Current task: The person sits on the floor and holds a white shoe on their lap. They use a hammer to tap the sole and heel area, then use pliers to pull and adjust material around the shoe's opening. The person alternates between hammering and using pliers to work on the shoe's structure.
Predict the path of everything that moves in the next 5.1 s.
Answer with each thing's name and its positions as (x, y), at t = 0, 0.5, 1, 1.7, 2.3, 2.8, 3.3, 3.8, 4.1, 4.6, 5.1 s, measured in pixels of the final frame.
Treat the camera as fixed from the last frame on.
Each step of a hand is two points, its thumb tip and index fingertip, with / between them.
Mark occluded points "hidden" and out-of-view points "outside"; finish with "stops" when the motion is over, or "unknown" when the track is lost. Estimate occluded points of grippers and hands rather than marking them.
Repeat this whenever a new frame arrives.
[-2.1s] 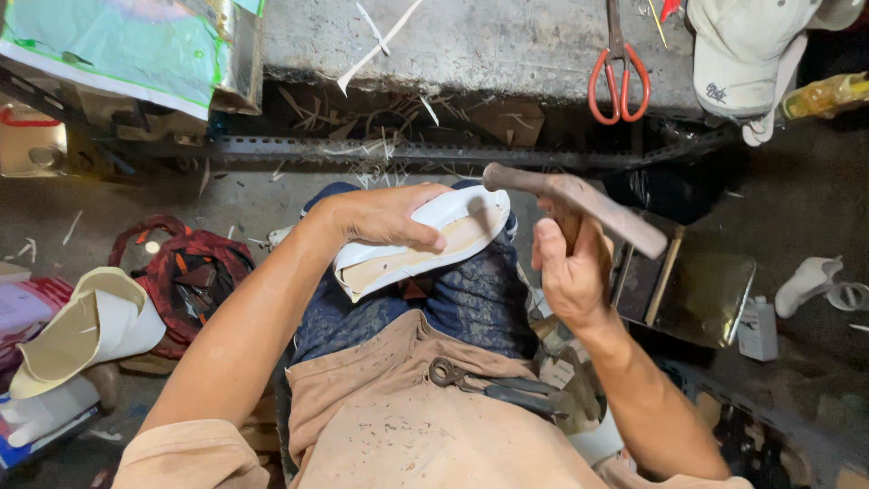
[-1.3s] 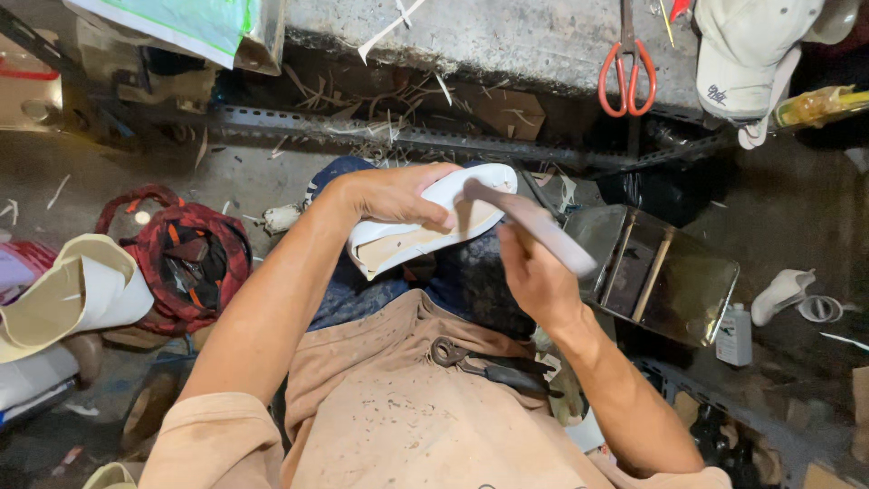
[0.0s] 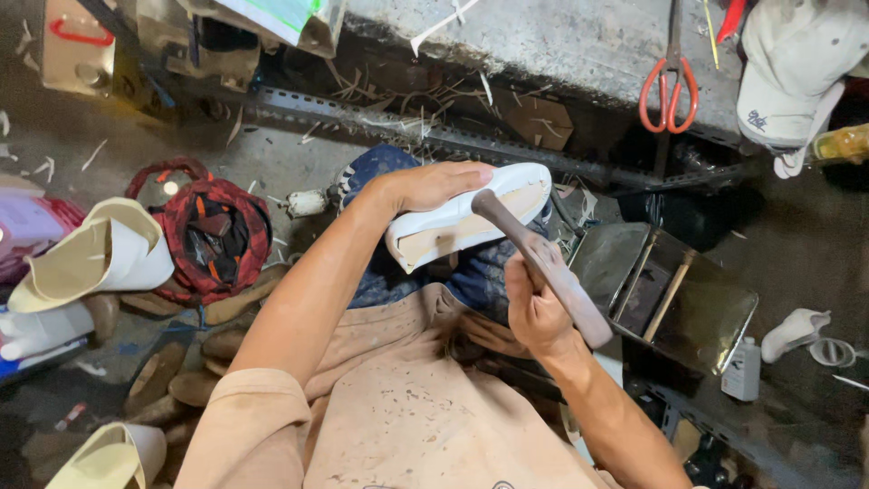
white shoe on a wooden last: (467, 217) (474, 215) (473, 218) (490, 255) (492, 228) (488, 231) (492, 225) (485, 229) (490, 229) stops
cobbler's hammer with wooden handle: (542, 264) (496, 266) (539, 226) (648, 258) (578, 241) (576, 219) (594, 283) (599, 232) (644, 202) (622, 162) (617, 258)
left hand: (485, 175)/(495, 172) (495, 176)/(507, 176) (490, 178)/(501, 177) (478, 293)/(477, 239) (496, 262)/(484, 223) (501, 262)/(484, 225) (499, 246)/(483, 210) (501, 255)/(485, 219) (500, 263)/(485, 226) (496, 259)/(485, 225) (501, 248)/(484, 212)
right hand: (505, 252)/(512, 251) (460, 264)/(468, 268) (519, 231)/(518, 215) (628, 263)/(624, 253) (557, 244)/(562, 238) (555, 220)/(570, 233) (573, 278)/(575, 270) (572, 229)/(578, 226) (618, 217)/(612, 249) (598, 179)/(626, 212) (572, 268)/(574, 279)

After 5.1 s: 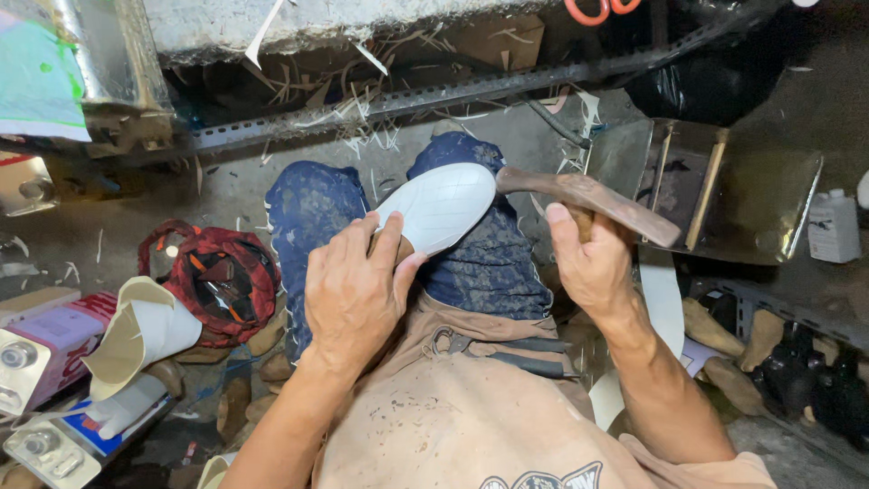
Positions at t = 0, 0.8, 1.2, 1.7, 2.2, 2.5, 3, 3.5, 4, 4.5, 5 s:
white shoe on a wooden last: (410, 228) (399, 227) (352, 234) (368, 227) (362, 226) (368, 226) (365, 240) (379, 216) (376, 208) (376, 210) (413, 273)
cobbler's hammer with wooden handle: (584, 200) outside outside stops
black-handled pincer pliers: (489, 350) (489, 350) (489, 350) (489, 350) (489, 350) (500, 342) (540, 316) (541, 291) (543, 278) (544, 277) (520, 258)
left hand: (425, 253)/(396, 217) (430, 281)/(420, 259) (300, 232)/(335, 175) (296, 217)/(354, 173) (287, 224)/(362, 169) (290, 226)/(373, 170) (290, 247)/(369, 186) (304, 206)/(378, 167) (326, 196)/(391, 172) (318, 197)/(392, 172) (430, 254)/(389, 194)
right hand: (533, 229)/(543, 238) outside (491, 26)/outside (463, 133)/(458, 127) (502, 321)/(523, 326) (513, 339)/(522, 334) (528, 338)/(518, 318) (525, 310)/(516, 309) (537, 300)/(529, 305) (538, 299)/(528, 303) (524, 279)/(531, 288)

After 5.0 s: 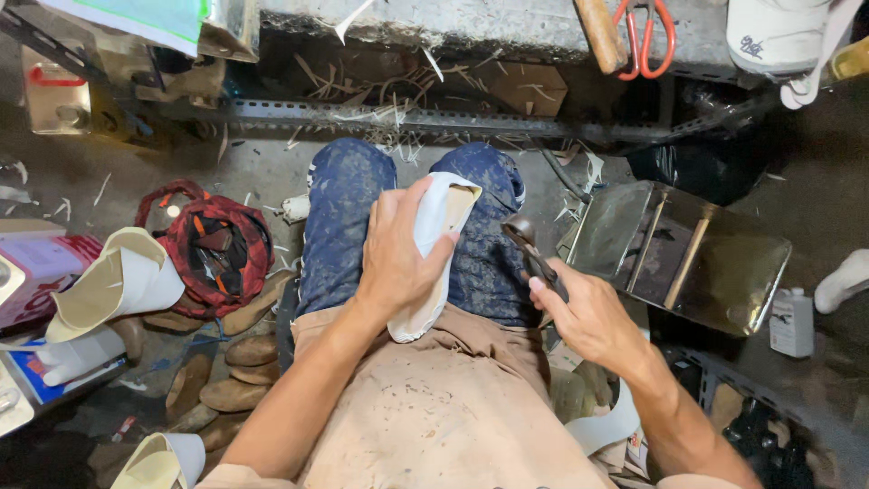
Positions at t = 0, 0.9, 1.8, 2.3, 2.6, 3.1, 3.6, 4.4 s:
white shoe on a wooden last: (434, 255) (428, 243) (417, 223) (417, 236) (408, 222) (417, 237) (429, 257) (474, 247)
black-handled pincer pliers: (535, 261) (485, 290) (460, 261) (462, 272) (459, 264) (521, 257) (470, 217) (531, 264)
left hand: (454, 241)/(428, 180) (448, 175)/(453, 166) (422, 160)/(435, 139) (408, 173)/(412, 164) (428, 219)/(394, 171) (432, 171)/(421, 136) (439, 228)/(434, 163) (463, 236)/(473, 188)
right hand: (534, 282)/(537, 294) (487, 320)/(479, 316) (461, 286)/(464, 296) (465, 294)/(474, 325) (462, 288)/(473, 318) (522, 286)/(507, 267) (490, 252)/(471, 206) (537, 280)/(539, 296)

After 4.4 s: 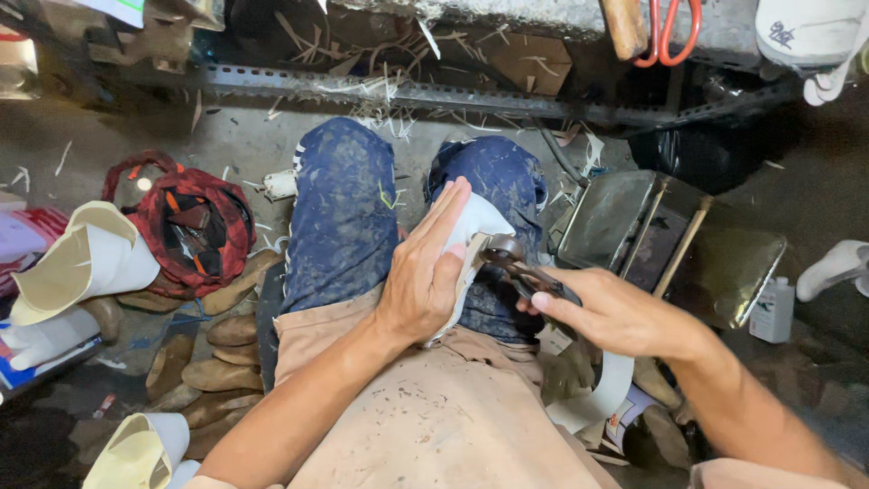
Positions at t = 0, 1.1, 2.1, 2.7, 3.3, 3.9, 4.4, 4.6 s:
white shoe on a wooden last: (466, 258) (484, 240) (480, 233) (475, 237) (474, 238) (470, 237) (465, 235) (463, 232)
black-handled pincer pliers: (527, 277) (545, 285) (537, 274) (545, 262) (541, 265) (528, 274) (525, 286) (529, 272)
left hand: (455, 246)/(468, 191) (476, 254)/(477, 194) (487, 247)/(480, 193) (479, 247)/(490, 206) (481, 250)/(491, 210) (478, 245)/(486, 205) stops
right hand: (532, 294)/(533, 309) (577, 309)/(576, 290) (571, 308)/(565, 281) (583, 276)/(567, 248) (567, 286)/(559, 263) (556, 295)/(545, 269) (546, 318)/(545, 292) (547, 294)/(531, 270)

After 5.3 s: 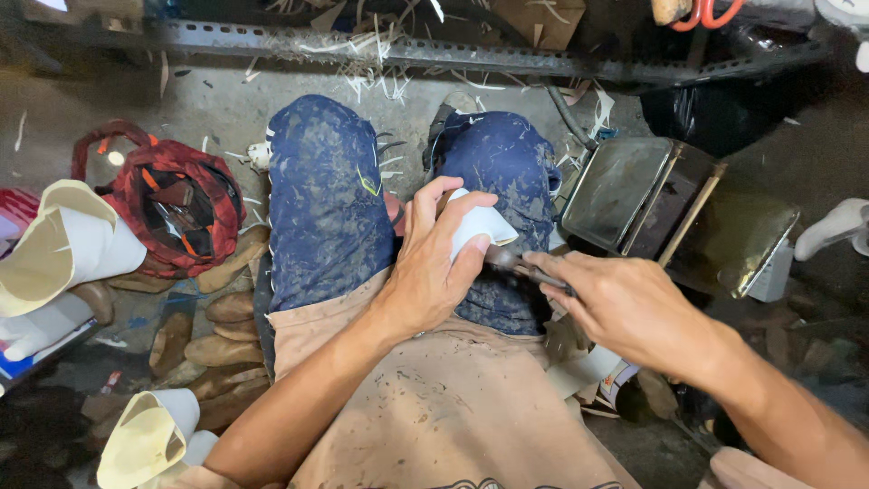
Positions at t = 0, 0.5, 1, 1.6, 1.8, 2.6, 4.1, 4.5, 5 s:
white shoe on a wooden last: (472, 231) (475, 238) (457, 253) (468, 243) (472, 241) (455, 267) (440, 252) (422, 251) (422, 258)
cobbler's hammer with wooden handle: (671, 11) (671, 11) (671, 11) (671, 11) (671, 11) (671, 11) (572, 130) (583, 197) (501, 217)
black-handled pincer pliers: (535, 273) (527, 292) (529, 258) (523, 277) (523, 287) (512, 289) (480, 320) stops
left hand: (484, 241)/(493, 197) (479, 246)/(490, 206) (475, 234)/(487, 193) (481, 243)/(489, 200) (487, 247)/(490, 200) (484, 242)/(485, 202) (467, 241)/(405, 155) (448, 201)/(434, 146) (460, 217)/(434, 151)
right hand: (545, 291)/(539, 273) (543, 319)/(550, 298) (527, 273)/(529, 303) (537, 300)/(541, 286) (545, 316)/(551, 303) (501, 307)/(510, 340) (561, 144)/(552, 171) (549, 213)/(538, 213) (475, 218)/(488, 198)

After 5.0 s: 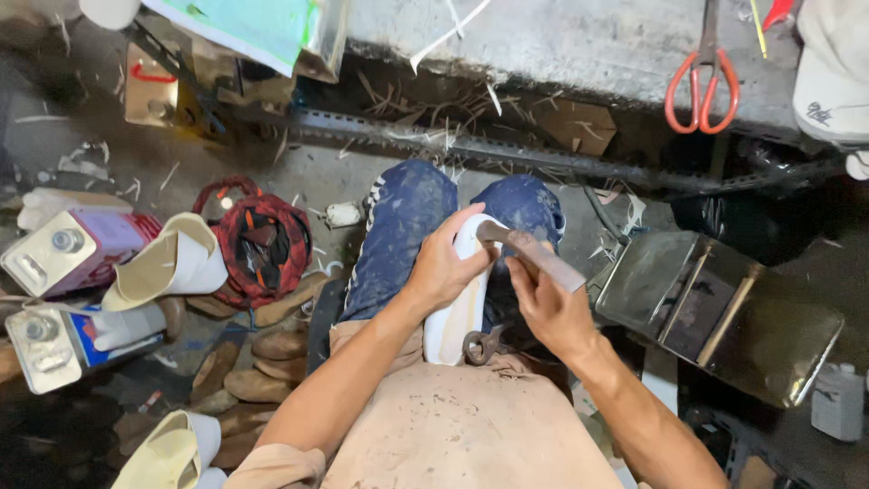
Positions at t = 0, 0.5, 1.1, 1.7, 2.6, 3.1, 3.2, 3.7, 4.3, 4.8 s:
white shoe on a wooden last: (462, 288) (472, 269) (471, 264) (466, 265) (464, 262) (469, 267) (468, 267) (474, 258) (478, 264) (475, 266)
cobbler's hammer with wooden handle: (531, 255) (637, 230) (624, 283) (558, 271) (585, 321) (666, 291) (590, 277) (625, 295) (586, 299) (569, 293)
left hand: (497, 255)/(482, 205) (500, 294)/(490, 232) (494, 279)/(477, 245) (500, 281)/(474, 246) (497, 277)/(457, 240) (499, 286)/(462, 246) (501, 283)/(463, 245) (489, 281)/(476, 235) (492, 279)/(481, 240) (492, 288)/(483, 222)
right hand: (509, 254)/(521, 239) (623, 235)/(628, 261) (582, 273)/(555, 219) (537, 271)/(534, 255) (538, 304)/(548, 310) (546, 263)/(553, 252) (550, 268)/(555, 255) (606, 299)/(597, 281) (560, 297)/(570, 284) (545, 287)/(550, 284)

